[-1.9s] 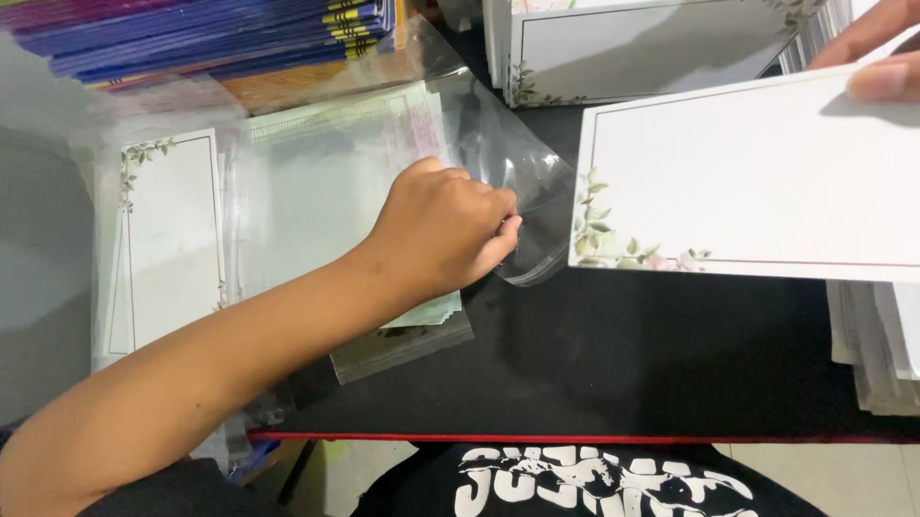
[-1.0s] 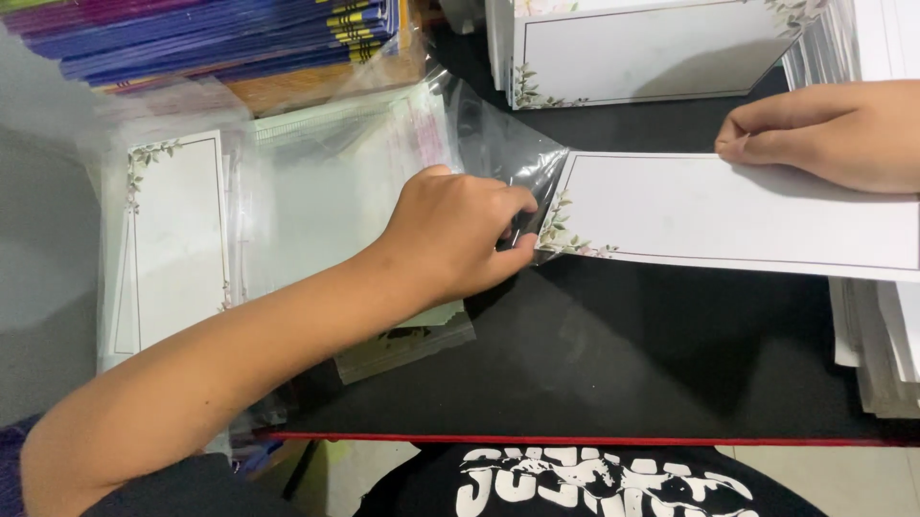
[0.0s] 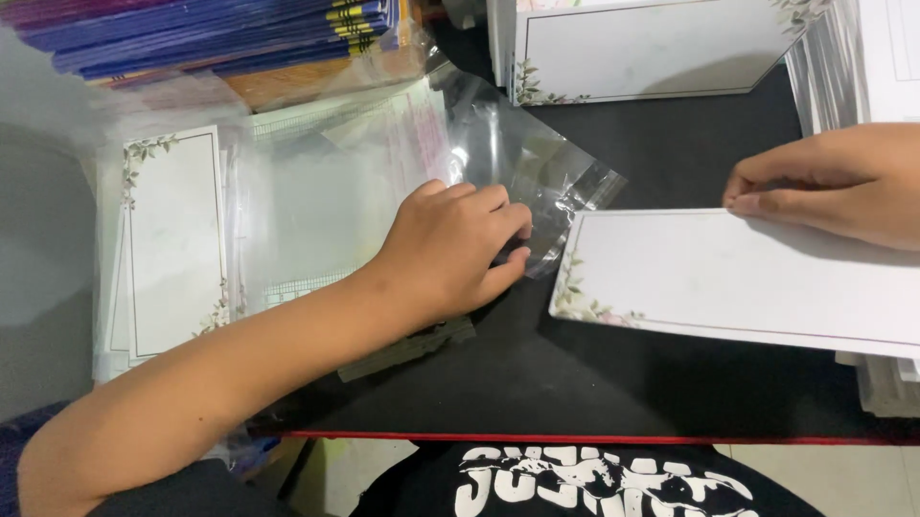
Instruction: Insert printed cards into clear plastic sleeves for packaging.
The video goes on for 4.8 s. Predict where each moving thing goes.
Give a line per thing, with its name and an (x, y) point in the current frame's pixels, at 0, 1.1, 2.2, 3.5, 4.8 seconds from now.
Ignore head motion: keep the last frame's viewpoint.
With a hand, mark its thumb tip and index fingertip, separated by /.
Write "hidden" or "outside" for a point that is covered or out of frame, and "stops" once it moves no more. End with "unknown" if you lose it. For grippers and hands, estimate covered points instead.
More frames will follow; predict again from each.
white floral printed card: (747, 280) (713, 244) (645, 239) (514, 229) (449, 210)
clear plastic sleeve: (510, 165) (491, 167) (500, 217) (492, 226) (487, 219)
left hand: (523, 251)/(512, 240) (505, 232)/(526, 232) (556, 328)/(572, 261) (523, 283)/(570, 198) (512, 265)/(579, 192)
right hand: (737, 201)/(746, 241) (723, 164)/(734, 209) (656, 172)/(648, 193) (673, 174)/(632, 133) (637, 302)/(581, 240)

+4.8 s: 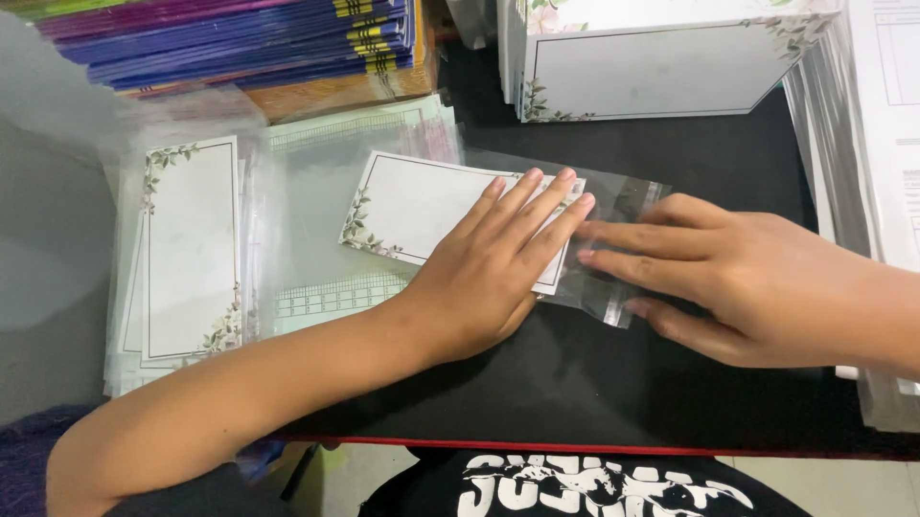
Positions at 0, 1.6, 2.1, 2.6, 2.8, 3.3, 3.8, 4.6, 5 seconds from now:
white floral printed card: (460, 220) hidden (86, 197) (72, 217) (131, 216) (179, 239) (197, 232) stops
clear plastic sleeve: (496, 230) hidden (122, 206) (71, 244) (128, 237) (175, 251) (192, 243) (198, 237) (198, 237)

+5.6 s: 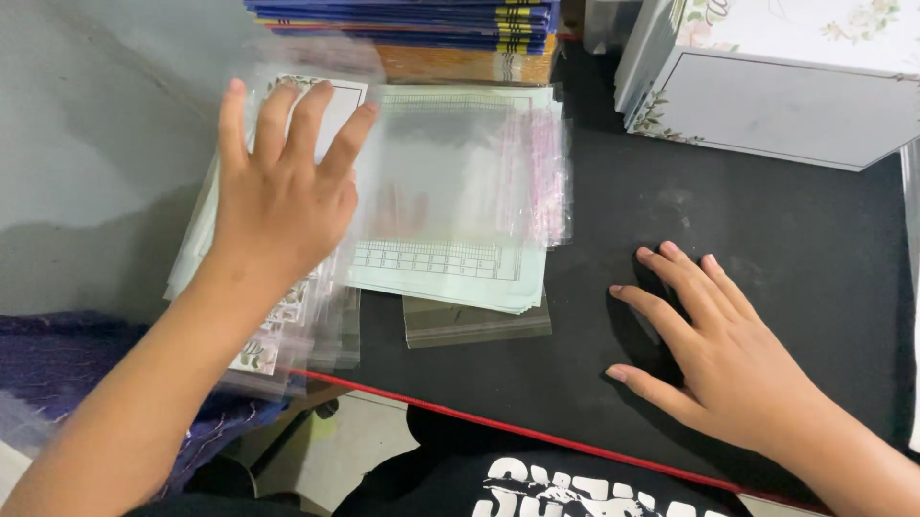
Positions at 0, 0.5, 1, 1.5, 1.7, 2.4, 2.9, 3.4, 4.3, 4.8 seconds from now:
white floral printed card: (791, 79) (791, 79) (791, 79) (791, 79) (791, 79) (810, 53) (758, 262) (698, 311) (685, 331) (690, 322)
left hand: (344, 172)/(369, 110) (480, 360)/(478, 319) (450, 318)/(477, 331) (514, 305)/(520, 271) (596, 198)/(650, 139) (693, 76)/(760, 38) (648, 239)/(685, 219) (596, 300)/(634, 250) (582, 299)/(630, 267) (593, 311)/(620, 267)
right hand: (615, 373)/(617, 293) (619, 376)/(619, 293) (622, 374)/(621, 294) (707, 416)/(707, 314) (819, 244)/(851, 123) (862, 123)/(869, 43) (859, 274)/(853, 224) (722, 372)/(770, 272) (702, 405)/(752, 267) (652, 386)/(659, 272)

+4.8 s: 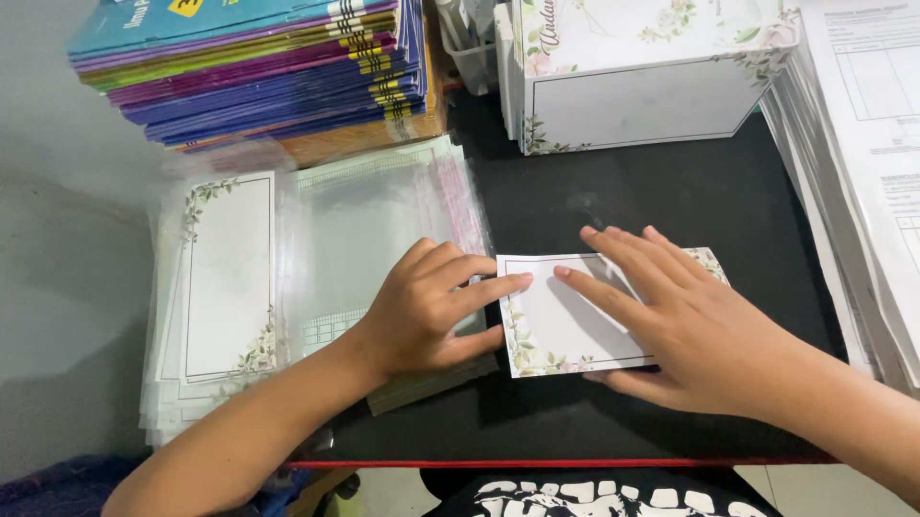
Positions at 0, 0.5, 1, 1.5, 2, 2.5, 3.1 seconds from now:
white floral printed card: (611, 310) (614, 309) (609, 290) (632, 268) (664, 242) (667, 250) (667, 250)
clear plastic sleeve: (431, 385) (431, 385) (431, 385) (431, 385) (510, 321) (511, 290) (508, 283)
left hand: (517, 325)/(526, 279) (515, 318)/(523, 280) (505, 300)/(521, 252) (443, 278)/(432, 258) (518, 359)/(526, 299) (526, 337)/(523, 253) (522, 329)/(521, 249)
right hand: (597, 379)/(560, 274) (582, 380)/(556, 282) (589, 355)/(578, 251) (594, 327)/(600, 235) (611, 298)/(628, 207) (600, 307)/(598, 235) (588, 334)/(574, 270)

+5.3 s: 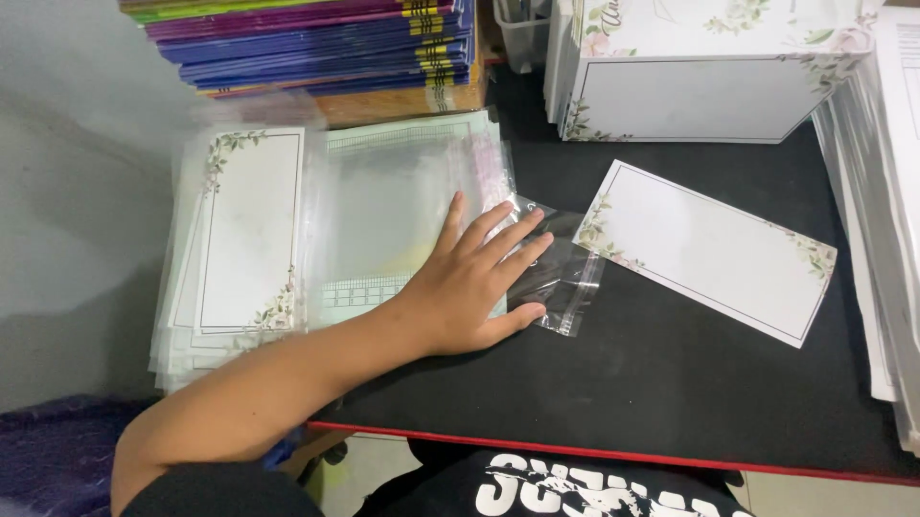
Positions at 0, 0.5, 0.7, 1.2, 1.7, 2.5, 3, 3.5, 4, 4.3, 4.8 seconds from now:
white floral printed card: (704, 251) (704, 251) (704, 251) (704, 251) (704, 246) (687, 263) (672, 278) (691, 256) (658, 300) (658, 306) (652, 302)
clear plastic sleeve: (539, 266) (539, 266) (539, 266) (539, 266) (539, 266) (530, 262) (532, 260) (532, 264) (537, 233) stops
left hand: (542, 312)/(549, 239) (541, 313)/(548, 240) (543, 310)/(550, 237) (546, 309)/(547, 234) (542, 303)/(553, 239) (531, 289)/(540, 270) (528, 279)/(531, 260) (545, 305)/(525, 275) (537, 295)/(534, 286) (533, 277)/(526, 276) (529, 269)/(523, 265)

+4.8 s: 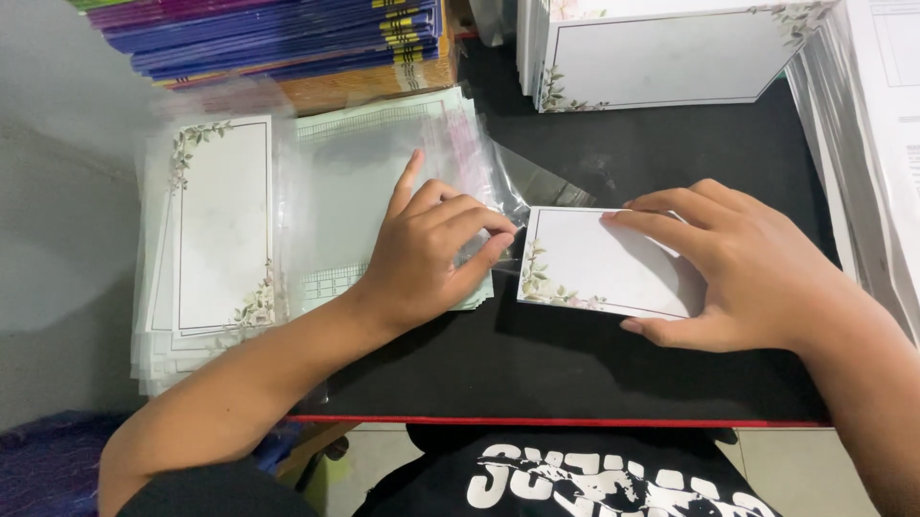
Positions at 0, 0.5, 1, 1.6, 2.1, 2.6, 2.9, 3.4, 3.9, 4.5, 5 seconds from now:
white floral printed card: (635, 263) (625, 238) (649, 233) (710, 199) (706, 198) (706, 198) (706, 198) (709, 202) (686, 186) (660, 228) (636, 231)
clear plastic sleeve: (515, 204) (503, 207) (505, 223) (536, 238) (535, 215) (548, 223) (550, 213) (536, 221) (522, 229) (517, 229) (506, 216)
left hand: (511, 239)/(505, 236) (517, 252)/(511, 248) (503, 241)/(492, 240) (534, 300)/(551, 271) (527, 308)/(545, 238) (515, 252)/(532, 232) (517, 247)/(531, 227) (537, 289)/(498, 225) (531, 289)/(519, 263) (526, 282)/(512, 254) (515, 262)/(508, 252)
right hand: (632, 330)/(610, 218) (602, 305)/(605, 195) (637, 283)/(655, 180) (627, 246)/(628, 155) (591, 290)/(575, 211) (568, 284)/(561, 224) (599, 256)/(595, 246) (620, 232)/(664, 145) (647, 206)/(699, 114) (613, 289)/(694, 115) (613, 295)/(623, 172)

